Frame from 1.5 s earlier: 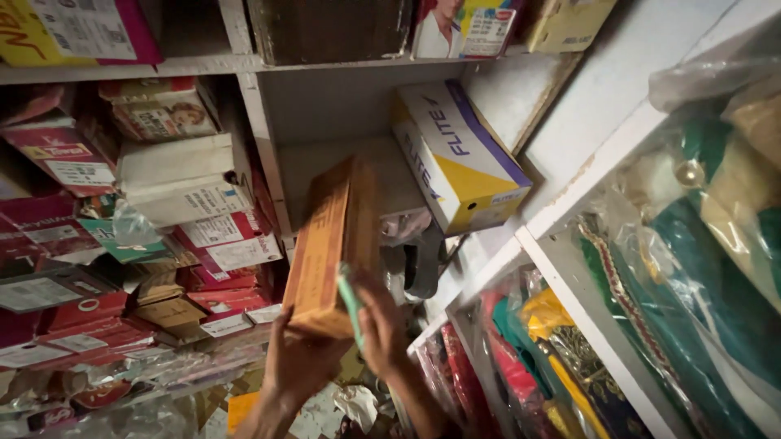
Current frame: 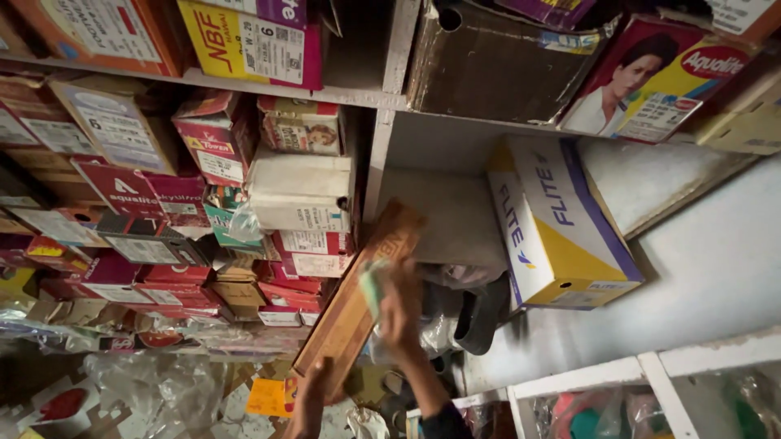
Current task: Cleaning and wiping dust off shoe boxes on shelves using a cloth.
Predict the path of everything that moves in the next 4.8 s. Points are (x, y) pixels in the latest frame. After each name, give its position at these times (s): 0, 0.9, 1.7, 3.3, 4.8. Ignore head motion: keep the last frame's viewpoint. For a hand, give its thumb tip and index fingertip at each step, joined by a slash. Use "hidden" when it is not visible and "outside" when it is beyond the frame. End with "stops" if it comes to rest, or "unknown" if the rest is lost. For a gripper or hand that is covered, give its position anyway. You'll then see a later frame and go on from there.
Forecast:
orange-brown NBF shoe box: (356, 302) (364, 315) (366, 299) (499, 196) hidden
light green cloth: (371, 289) (436, 227) (409, 310) (420, 367) outside
left hand: (320, 363)/(326, 350) (307, 370)/(323, 358) (316, 358)/(330, 348) (365, 379)/(350, 342) unknown
right hand: (374, 296)/(366, 276) (448, 241)/(449, 230) (407, 319)/(411, 306) (424, 364)/(429, 354) outside

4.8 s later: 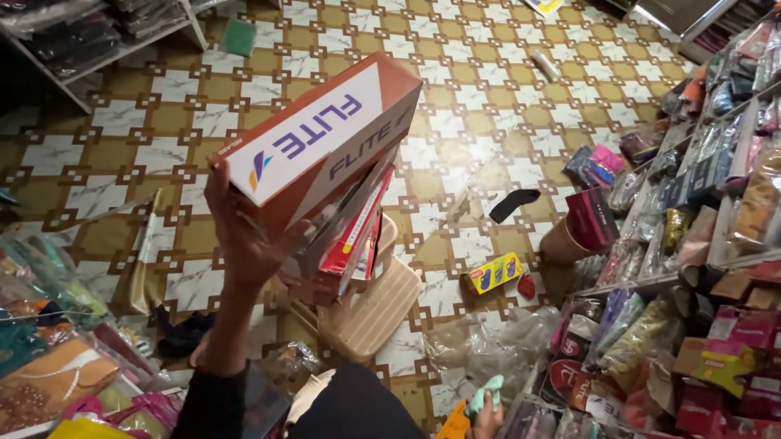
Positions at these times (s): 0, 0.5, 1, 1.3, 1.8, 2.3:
light green cloth: (486, 395) (507, 403) (544, 417) (555, 427) outside outside
orange and white Flite shoe box: (320, 141) (320, 135) (489, 240) (574, 404) outside outside
left hand: (312, 225)/(222, 172) (305, 201)/(235, 175) (395, 274)/(348, 227) (487, 385)/(476, 319) outside/(553, 401) outside

